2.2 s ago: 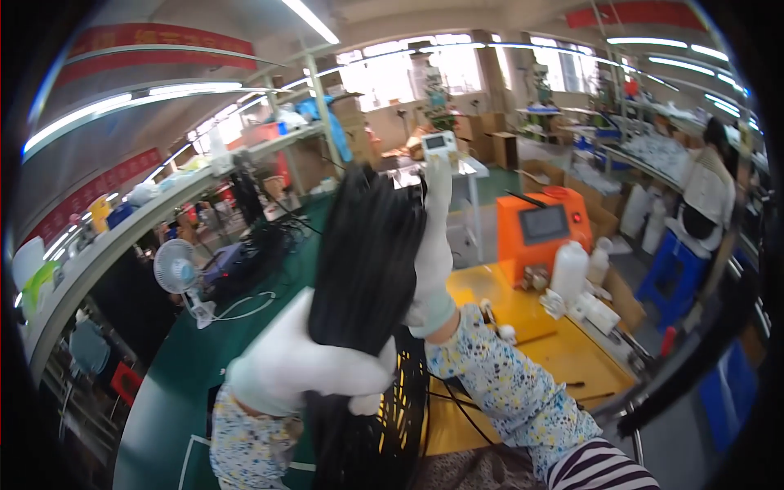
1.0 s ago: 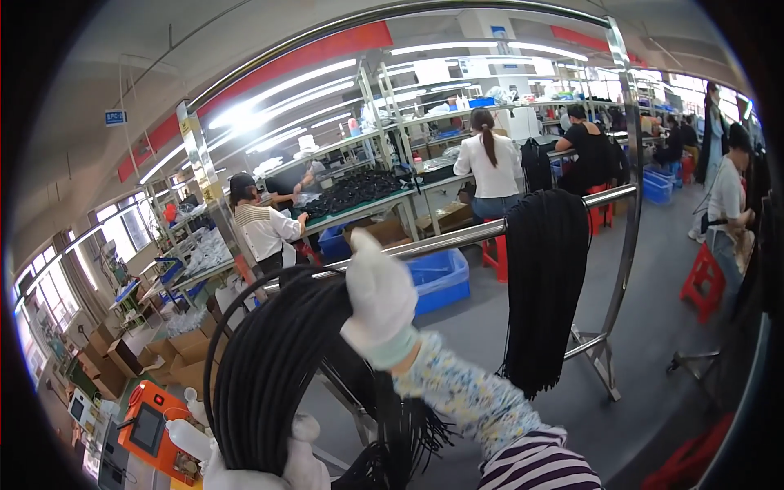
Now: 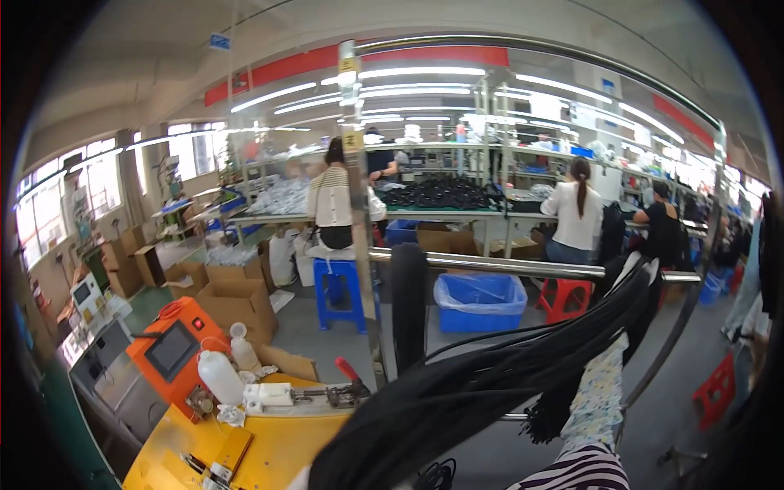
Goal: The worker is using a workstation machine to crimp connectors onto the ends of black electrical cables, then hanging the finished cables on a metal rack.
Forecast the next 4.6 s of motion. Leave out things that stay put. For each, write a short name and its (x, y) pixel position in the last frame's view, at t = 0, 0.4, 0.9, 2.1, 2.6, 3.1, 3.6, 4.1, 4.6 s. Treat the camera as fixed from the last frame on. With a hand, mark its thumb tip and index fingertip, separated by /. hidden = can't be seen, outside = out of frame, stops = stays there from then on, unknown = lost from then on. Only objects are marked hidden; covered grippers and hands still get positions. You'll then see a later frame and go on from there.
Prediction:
bundle of black cables: (502, 374) (521, 330) (513, 330) (600, 279) (593, 323) (586, 335) (577, 329) stops
left hand: outside/(409, 483) outside/(428, 464) (472, 462)/(479, 433) (327, 435)/(310, 397) (339, 443)/(337, 424) (348, 448)/(350, 434) (339, 468)/(341, 448) (346, 466)/(346, 446) (321, 484)/(327, 463)
right hand: (574, 217)/(585, 217) (540, 187)/(541, 192) (557, 264)/(571, 247) (606, 272)/(589, 270) (596, 308)/(594, 305) (578, 311)/(587, 304) (604, 266)/(607, 263) (598, 273)/(599, 268) (607, 305)/(610, 308)

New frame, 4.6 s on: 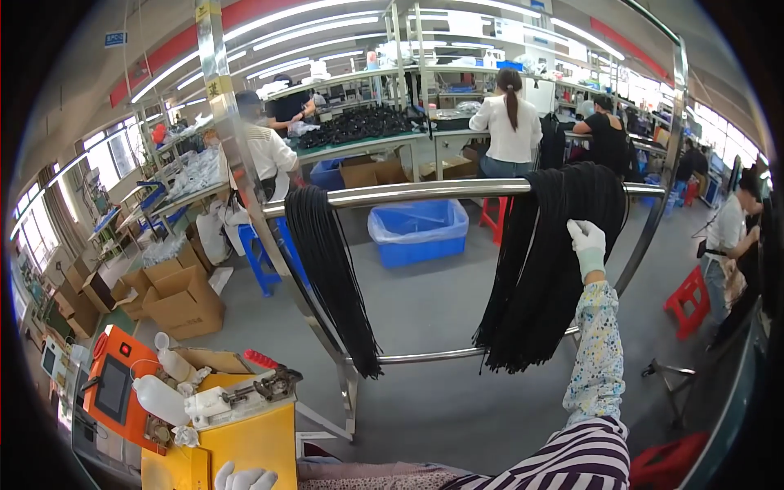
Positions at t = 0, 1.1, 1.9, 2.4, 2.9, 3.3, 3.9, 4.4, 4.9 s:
bundle of black cables: (328, 269) (328, 269) (167, 186) (322, 350) (357, 358) (294, 442) (314, 470) (361, 481) outside
left hand: outside/(270, 479) outside outside (310, 462)/(372, 396) outside unknown
right hand: (567, 224)/(571, 227) (312, 233)/(321, 218) (249, 169)/(236, 154) outside/(350, 467) (408, 246)/(326, 263) (397, 211)/(358, 220) (365, 333)/(352, 325) (402, 458)/(388, 453) outside/(328, 483)

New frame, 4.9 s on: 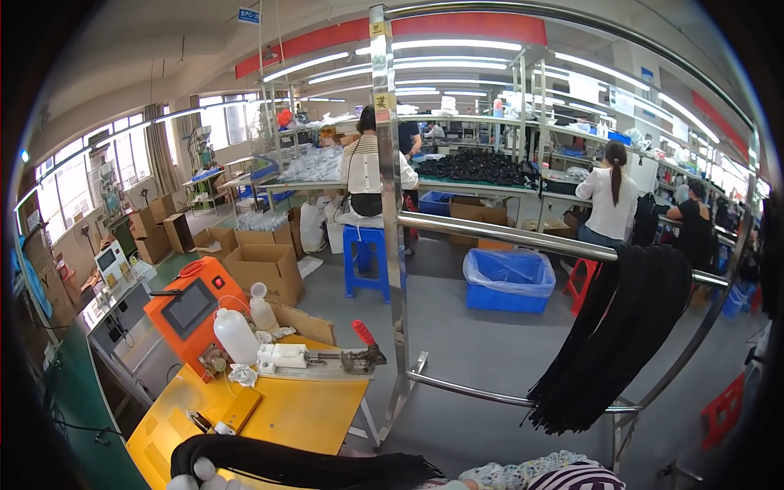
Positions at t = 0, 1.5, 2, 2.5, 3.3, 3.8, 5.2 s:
bundle of black cables: (294, 465) (372, 444) (118, 475) outside outside outside outside
right hand: (384, 479)/(374, 454) (351, 401)/(354, 380) (151, 379)/(140, 357) (134, 422)/(117, 409) (146, 375)/(145, 371) (152, 416)/(149, 417) (131, 378)/(132, 379)

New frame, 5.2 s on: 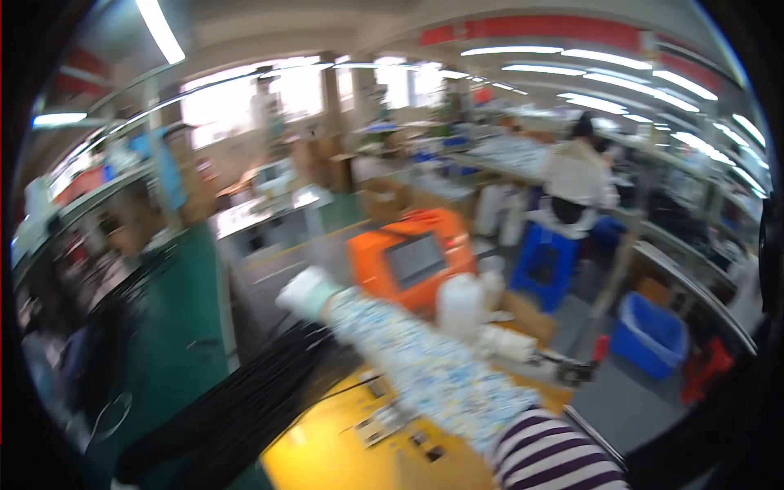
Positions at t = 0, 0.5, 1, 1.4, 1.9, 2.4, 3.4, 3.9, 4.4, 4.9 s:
bundle of black cables: (233, 410) (248, 416) (243, 420) (249, 411) (364, 344) stops
right hand: (308, 300)/(307, 301) (327, 274)/(326, 275) (347, 358)/(351, 354) (364, 380)/(365, 375) (435, 304)/(433, 259) unknown

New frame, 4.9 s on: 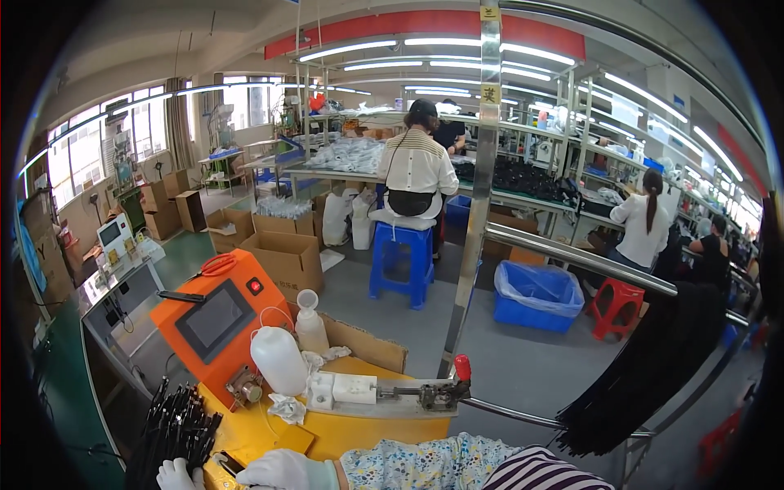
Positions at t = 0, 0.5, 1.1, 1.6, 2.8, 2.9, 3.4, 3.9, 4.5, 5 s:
left hand: (189, 474)/(181, 466) (150, 458)/(144, 452) outside outside outside outside outside outside stops
right hand: outside/(246, 484) (252, 475)/(236, 459) outside outside outside outside outside (267, 489)/(265, 485) (230, 455)/(229, 451) (202, 423)/(198, 421)

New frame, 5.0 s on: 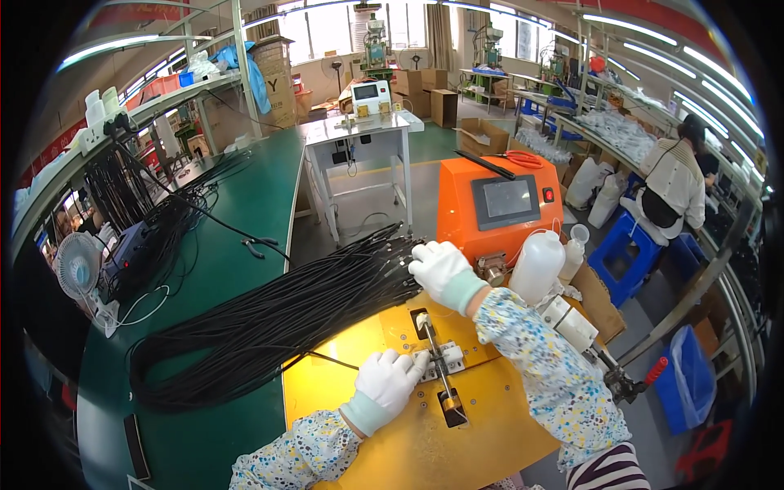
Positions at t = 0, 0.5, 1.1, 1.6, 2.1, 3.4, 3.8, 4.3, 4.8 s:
single black cable: (325, 358) (325, 355) (325, 391) stops
single black cable: (398, 261) (348, 342) (317, 389) (320, 388) (318, 380) (307, 382) (305, 382) (302, 399) (308, 410)
single black cable: hidden hidden hidden hidden hidden (354, 350) (350, 343) (346, 355) (336, 406)
left hand: (410, 376)/(424, 356) (402, 370)/(408, 349) (427, 384)/(425, 370) (420, 373)/(422, 368) (416, 374)/(421, 358) (404, 372)/(412, 352) (406, 375)/(407, 363) (396, 395)/(402, 381) (430, 388)/(433, 372)
right hand: (420, 275)/(417, 272) (460, 327)/(458, 320) (449, 367)/(446, 364) (448, 361)/(446, 364) (443, 360)/(446, 356) (435, 321)/(430, 315) (437, 317)/(438, 311) (454, 336)/(454, 331) (437, 382)/(437, 374)

